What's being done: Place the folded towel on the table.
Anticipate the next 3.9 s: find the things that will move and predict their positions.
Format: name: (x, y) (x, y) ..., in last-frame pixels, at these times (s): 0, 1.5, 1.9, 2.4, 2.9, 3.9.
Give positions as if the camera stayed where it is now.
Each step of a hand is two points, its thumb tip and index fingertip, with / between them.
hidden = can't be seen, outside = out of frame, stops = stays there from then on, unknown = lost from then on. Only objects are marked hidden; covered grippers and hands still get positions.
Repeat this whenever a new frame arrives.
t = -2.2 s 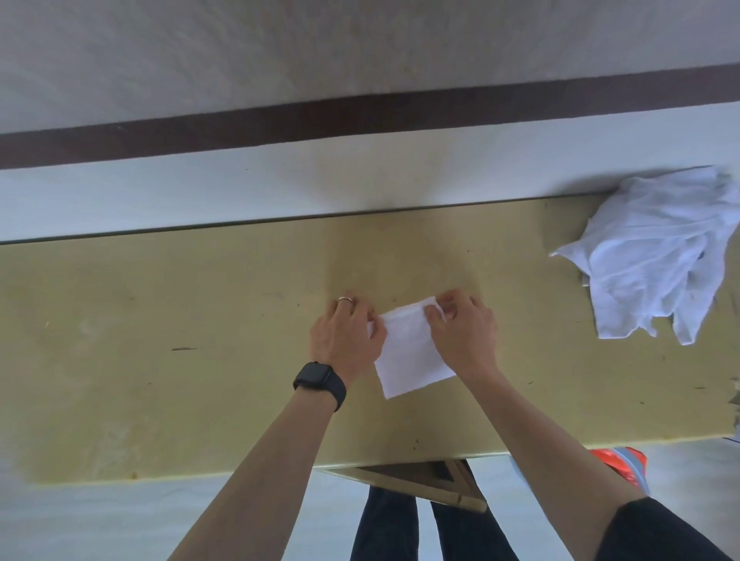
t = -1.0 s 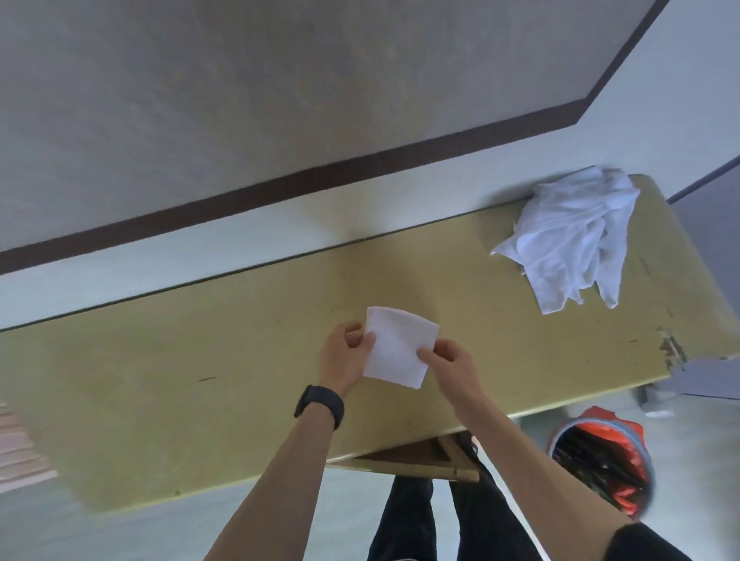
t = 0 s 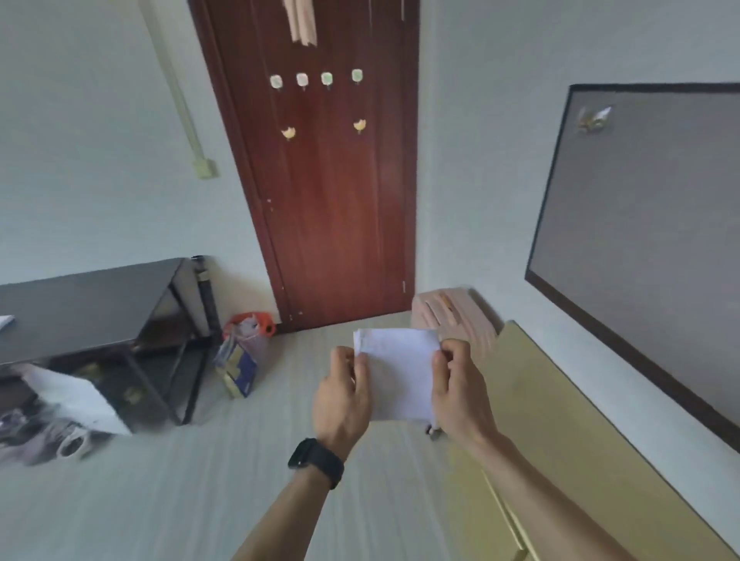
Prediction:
small white towel: (399, 374) outside outside outside outside outside
left hand: (360, 352)/(359, 369) outside outside outside outside outside
right hand: (438, 354)/(438, 356) outside outside outside outside outside

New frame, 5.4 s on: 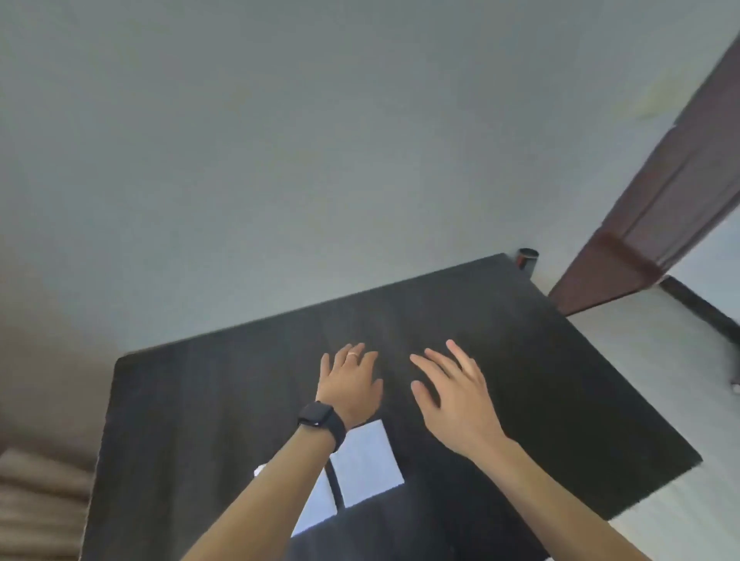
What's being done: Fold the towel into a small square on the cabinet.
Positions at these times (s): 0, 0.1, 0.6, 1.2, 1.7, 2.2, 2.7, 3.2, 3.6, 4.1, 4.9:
left hand: (379, 375)/(377, 349) (440, 346)/(439, 317) outside unknown
right hand: (419, 380)/(413, 360) (495, 352)/(491, 329) unknown

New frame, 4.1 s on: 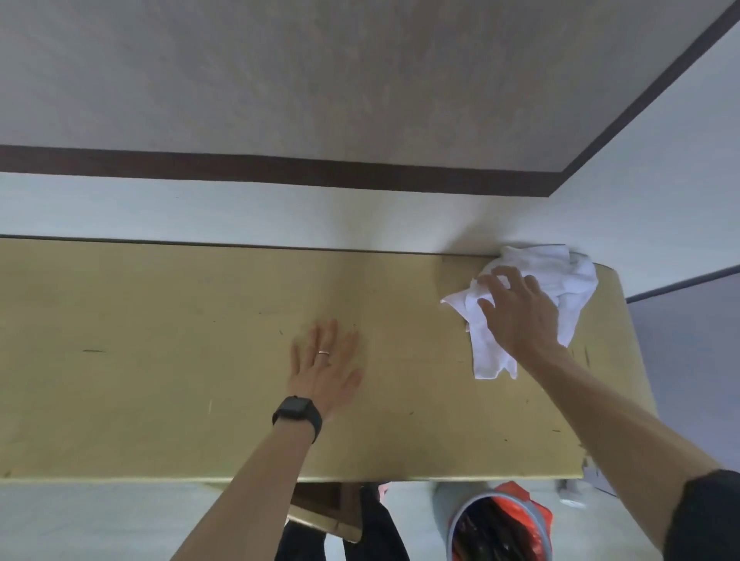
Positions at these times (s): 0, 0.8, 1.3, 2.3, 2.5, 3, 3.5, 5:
small white towel: (534, 283) (338, 387) (257, 391) (283, 378) (286, 415) (295, 387) (298, 387) (296, 381)
left hand: (358, 366)/(352, 326) (321, 311)/(330, 306) (142, 361)/(160, 348) (189, 454)/(201, 438) (197, 487)/(206, 476) (227, 349)/(231, 346) (233, 350)/(236, 346) (268, 453)/(270, 430)
right hand: (489, 299)/(486, 285) (394, 321)/(386, 316) (347, 386)/(346, 383) (354, 443)/(356, 441) (350, 475)/(350, 470) (365, 359)/(369, 359) (369, 356)/(371, 357) (307, 362)/(310, 328)

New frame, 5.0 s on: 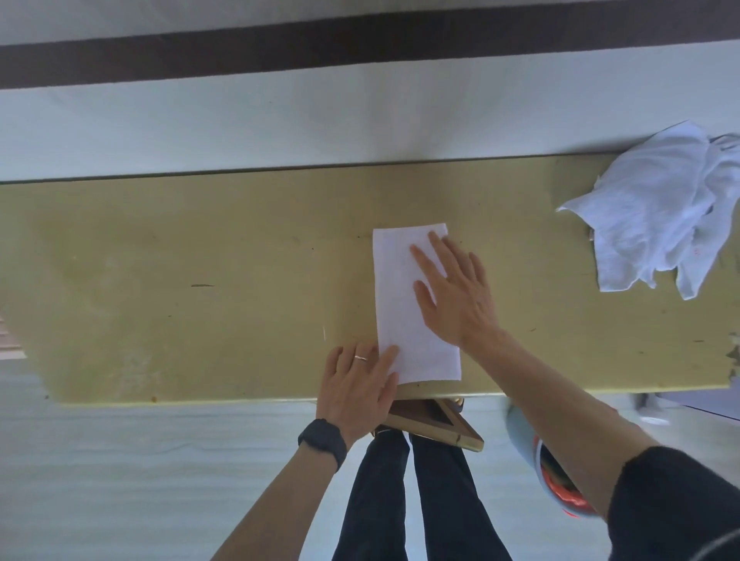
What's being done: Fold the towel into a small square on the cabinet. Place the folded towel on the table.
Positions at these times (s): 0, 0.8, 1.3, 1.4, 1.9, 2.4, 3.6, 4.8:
small white towel: (410, 303) (418, 322) (422, 287) (421, 286) (421, 285) (431, 280) (432, 310) outside
left hand: (391, 374)/(388, 353) (378, 389)/(396, 382) (389, 260)/(389, 250) (388, 254)/(390, 247) (387, 256)/(388, 249) (437, 283)/(439, 249) (408, 307)/(384, 304) outside
right hand: (421, 283)/(420, 248) (462, 391)/(454, 385) (455, 254)/(454, 251) (454, 248)/(453, 246) (449, 244)/(452, 247) (452, 306)/(460, 289) (458, 303)/(491, 286) outside

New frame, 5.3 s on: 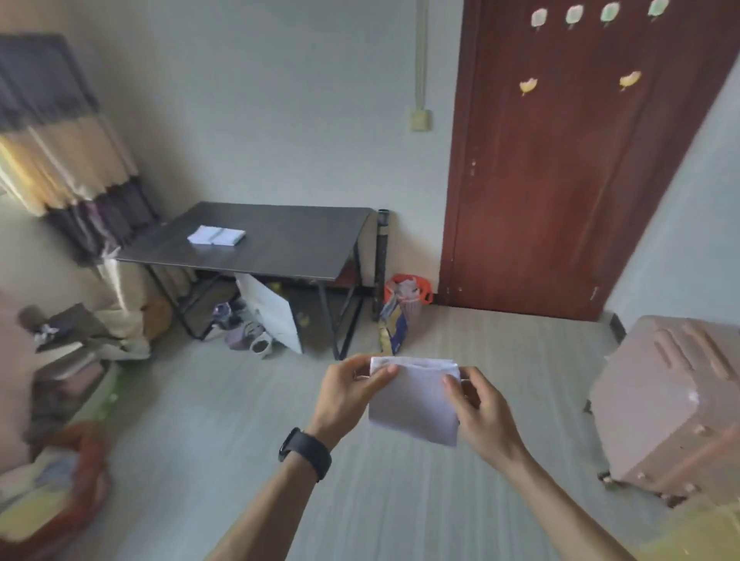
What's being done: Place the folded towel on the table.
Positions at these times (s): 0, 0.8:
small white towel: (414, 399) (177, 309)
left hand: (395, 367)/(390, 375) (152, 294)/(155, 304)
right hand: (445, 381)/(448, 396) (195, 285)/(198, 294)

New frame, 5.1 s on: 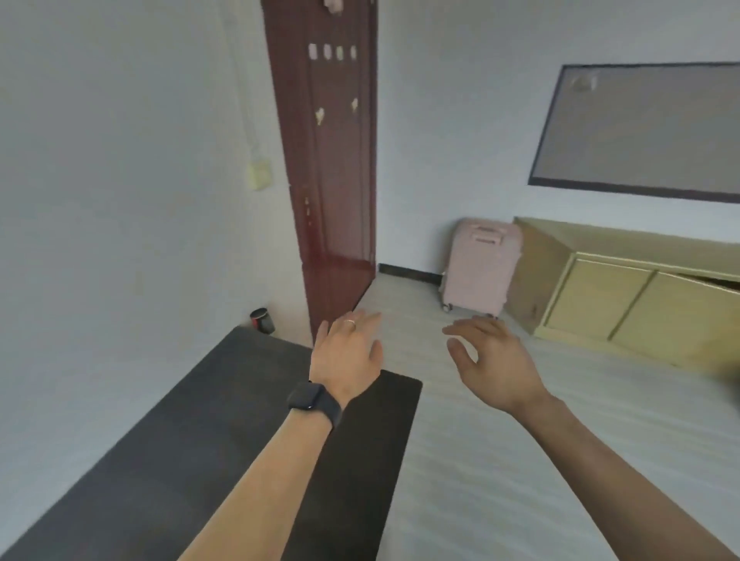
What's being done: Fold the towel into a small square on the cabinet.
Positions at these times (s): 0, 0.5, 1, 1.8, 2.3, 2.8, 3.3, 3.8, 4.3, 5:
left hand: (375, 339)/(378, 311) (692, 256)/(702, 227) outside outside outside outside/(737, 243) outside/(737, 254) outside/(734, 256) outside (734, 199)/(729, 205)
right hand: (453, 339)/(444, 335) outside outside outside outside outside outside outside outside outside

